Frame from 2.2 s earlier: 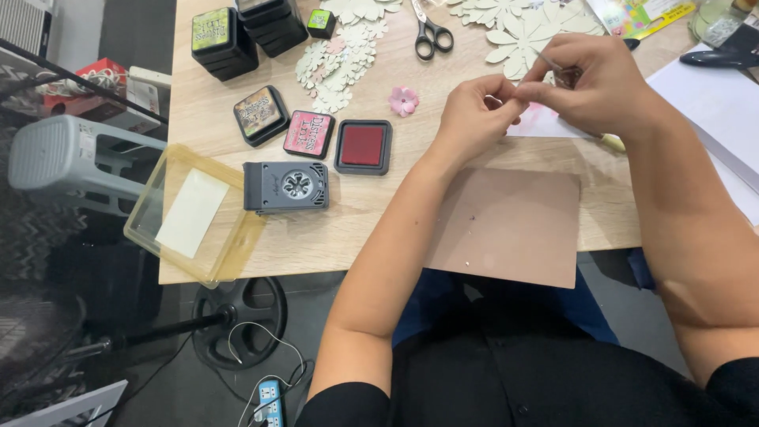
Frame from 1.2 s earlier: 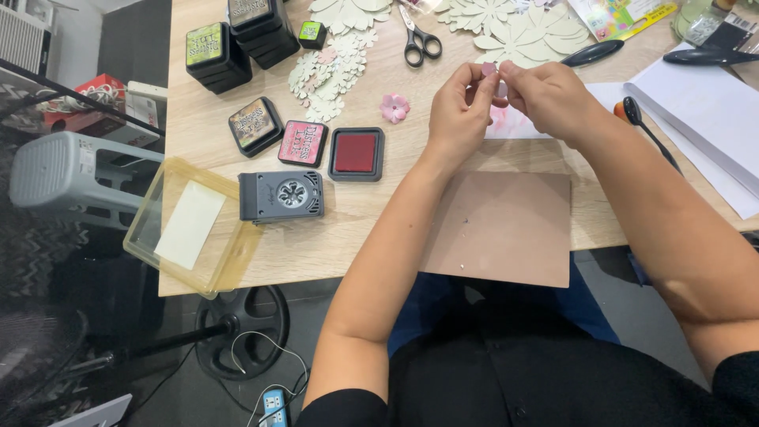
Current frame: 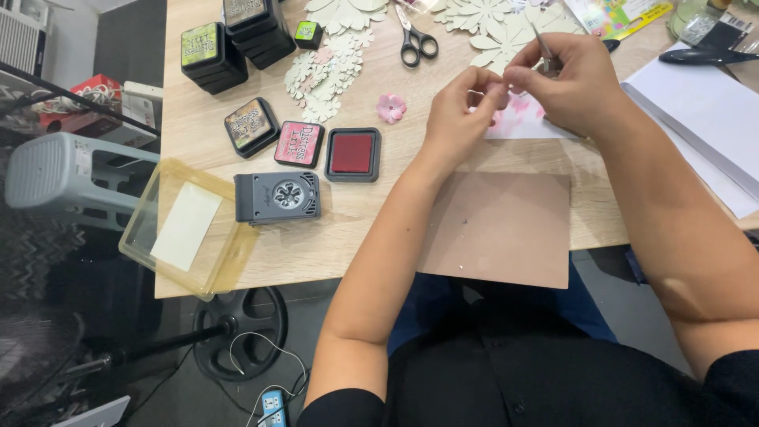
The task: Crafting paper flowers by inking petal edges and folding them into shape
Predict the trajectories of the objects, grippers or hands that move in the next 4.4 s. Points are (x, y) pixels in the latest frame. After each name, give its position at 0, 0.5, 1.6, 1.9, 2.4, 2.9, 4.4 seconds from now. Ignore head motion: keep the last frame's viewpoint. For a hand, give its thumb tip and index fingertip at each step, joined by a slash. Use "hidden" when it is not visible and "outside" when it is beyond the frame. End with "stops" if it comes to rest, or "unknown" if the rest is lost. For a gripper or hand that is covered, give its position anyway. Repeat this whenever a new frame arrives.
small pink four-petal paper flower: (503, 88) (490, 77) (495, 82) (494, 80) (499, 69) (495, 79) (483, 77)
metal tweezers: (544, 51) hidden hidden hidden (553, 51) (530, 71) hidden
left hand: (501, 86)/(505, 92) (495, 75)/(497, 81) (498, 75)/(497, 86) (497, 78)/(498, 88) (497, 76)/(485, 54) (494, 79)/(496, 86) (483, 86)/(480, 80)
right hand: (506, 75)/(516, 79) (501, 66)/(512, 103) (503, 63)/(504, 105) (503, 65)/(518, 120) (508, 68)/(515, 71) (505, 69)/(528, 80) (553, 74)/(533, 53)

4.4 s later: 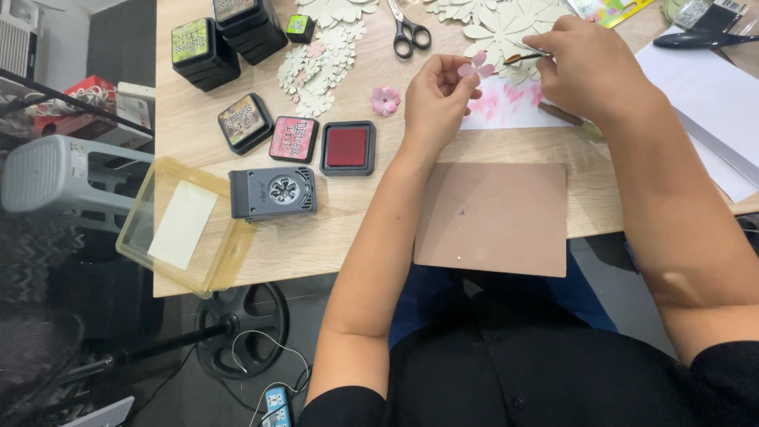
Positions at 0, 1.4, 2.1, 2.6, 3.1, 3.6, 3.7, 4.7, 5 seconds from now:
small pink four-petal paper flower: (476, 66) (472, 181) (472, 181) (472, 181) (472, 181) (472, 181) (468, 179) stops
metal tweezers: hidden (577, 75) (571, 73) (602, 71) (572, 105) stops
ball-tip embossing stylus: (572, 120) (572, 120) (572, 120) (572, 120) (565, 127) (474, 158) (470, 159) (475, 158) (479, 175)
brown foam mat: (491, 218) (491, 206) (493, 185) stops
left hand: (475, 75)/(472, 69) (507, 270)/(471, 182) (493, 209)/(456, 148) (479, 201)/(458, 162) (473, 194)/(457, 167) stops
right hand: (546, 61)/(526, 40) (635, 123)/(628, 114) (576, 90)/(584, 65) (626, 76)/(612, 66) (581, 128)/(589, 104) (496, 159)/(500, 142) (488, 164)/(493, 146) (482, 175)/(483, 162) (477, 181)/(483, 167)

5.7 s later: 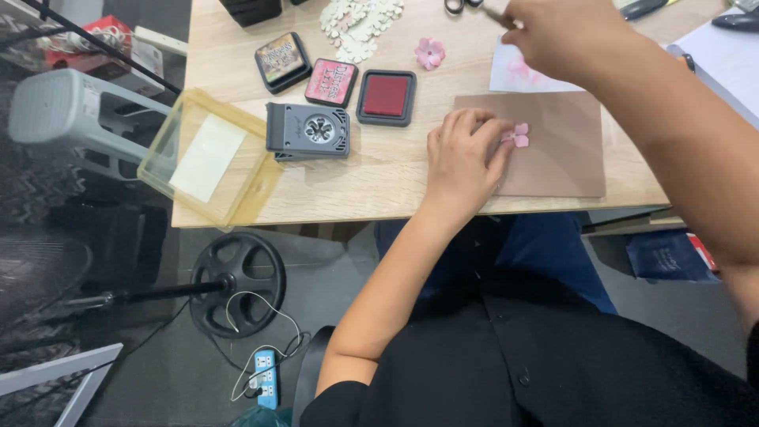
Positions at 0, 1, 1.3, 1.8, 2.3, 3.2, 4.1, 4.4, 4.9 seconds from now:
small pink four-petal paper flower: (516, 135) (426, 59) (490, 35) (499, 30) (502, 34) (506, 34) (507, 37) (502, 36) (499, 36)
cupped pink paper flower: (429, 52) (473, 31) (519, 28) (510, 40) (508, 43) (515, 45) (509, 40) (506, 35) (503, 34)
ball-tip embossing stylus: (499, 18) (508, 59) stops
left hand: (509, 143)/(509, 132) (425, 53)/(422, 47) (488, 28)/(490, 22) (504, 21)/(499, 11) (504, 25)/(498, 14) (499, 36)/(497, 18) (498, 36)/(497, 19) (496, 40)/(488, 17) (491, 37)/(489, 15)
right hand: (509, 39)/(514, 30) (469, 37)/(471, 32) (522, 37)/(520, 24) (516, 45)/(514, 32) (511, 46)/(516, 32) (521, 54)/(527, 35) (514, 53)/(523, 33) (508, 45)/(515, 28) (499, 40)/(509, 22)

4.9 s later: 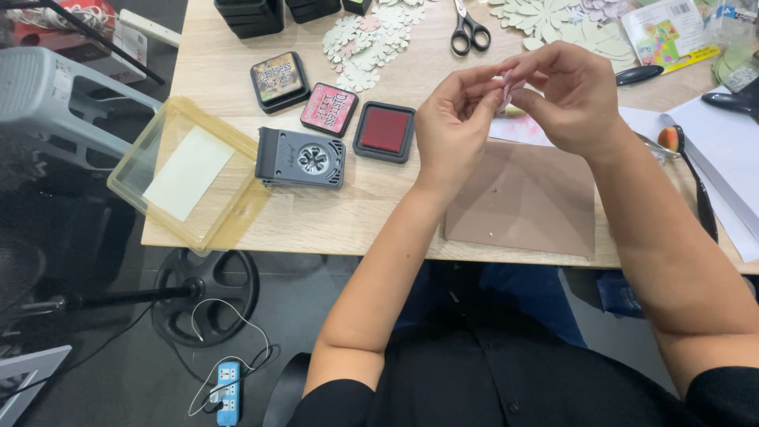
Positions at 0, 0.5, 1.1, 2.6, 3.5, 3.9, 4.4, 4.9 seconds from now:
cupped pink paper flower: (510, 89) (521, 79) (521, 74) (515, 74) stops
left hand: (498, 91)/(499, 70) (506, 86)/(506, 68) (507, 86)/(497, 63) (501, 86)/(492, 70) (498, 90)/(502, 75) (498, 91)/(499, 74) (514, 92)/(508, 68) (496, 82)/(501, 67)
right hand: (505, 93)/(517, 79) (514, 89)/(524, 60) (520, 88)/(534, 57) (508, 86)/(537, 48) (507, 86)/(542, 48) (505, 84)/(539, 56) (528, 76)/(540, 93) (524, 77)/(544, 95)

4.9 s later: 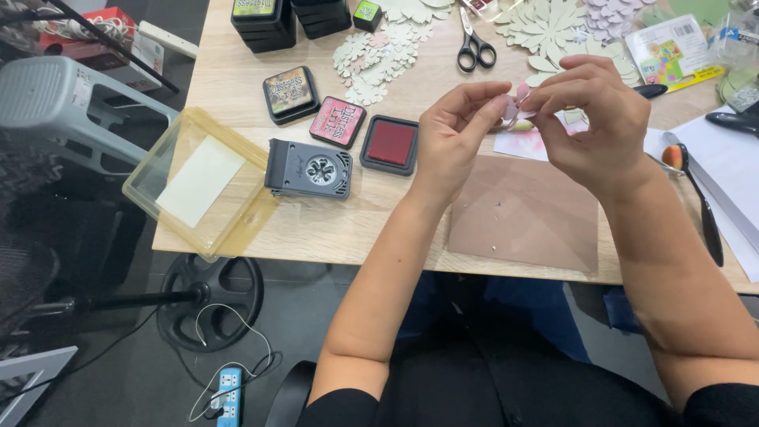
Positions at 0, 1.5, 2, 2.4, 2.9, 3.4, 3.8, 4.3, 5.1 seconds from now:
small pink four-petal paper flower: (511, 107) (517, 100) (510, 103) (516, 100) (519, 99) (502, 88) (509, 94) stops
cupped pink paper flower: (521, 97) (524, 95) (523, 96) (525, 94) (528, 91) (502, 87) (509, 93) stops
left hand: (502, 101)/(507, 87) (509, 107)/(506, 97) (513, 106)/(505, 89) (512, 106)/(504, 95) (512, 106)/(507, 95) (489, 96)/(487, 83) (498, 100)/(494, 90) stops
right hand: (530, 96)/(549, 114) (520, 105)/(546, 71) (520, 104)/(549, 70) (518, 101)/(549, 70) (523, 96)/(553, 62) (529, 94)/(531, 67) (512, 94)/(520, 80) (526, 95)/(518, 80) (518, 95)/(513, 84)

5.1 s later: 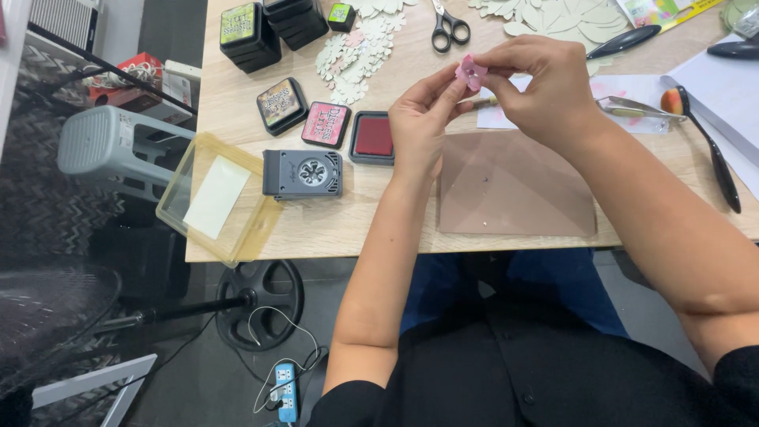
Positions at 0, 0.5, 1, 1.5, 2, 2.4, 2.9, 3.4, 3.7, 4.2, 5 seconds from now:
left hand: (463, 81)/(460, 64) (459, 78)/(458, 63) (468, 82)/(461, 79) (464, 81)/(464, 74) (471, 86)/(471, 81) (462, 83)/(466, 78) (466, 87)/(466, 69) (467, 86)/(467, 61) (466, 84)/(462, 68) (459, 80)/(455, 64) (461, 81)/(452, 63)
right hand: (477, 70)/(469, 61) (480, 78)/(477, 55) (470, 75)/(474, 66) (473, 80)/(474, 65) (474, 89)/(473, 68) (485, 66)/(474, 60) (477, 85)/(478, 58) (483, 81)/(482, 54) (488, 76)/(482, 48) (468, 88)/(477, 46) (469, 82)/(477, 34)

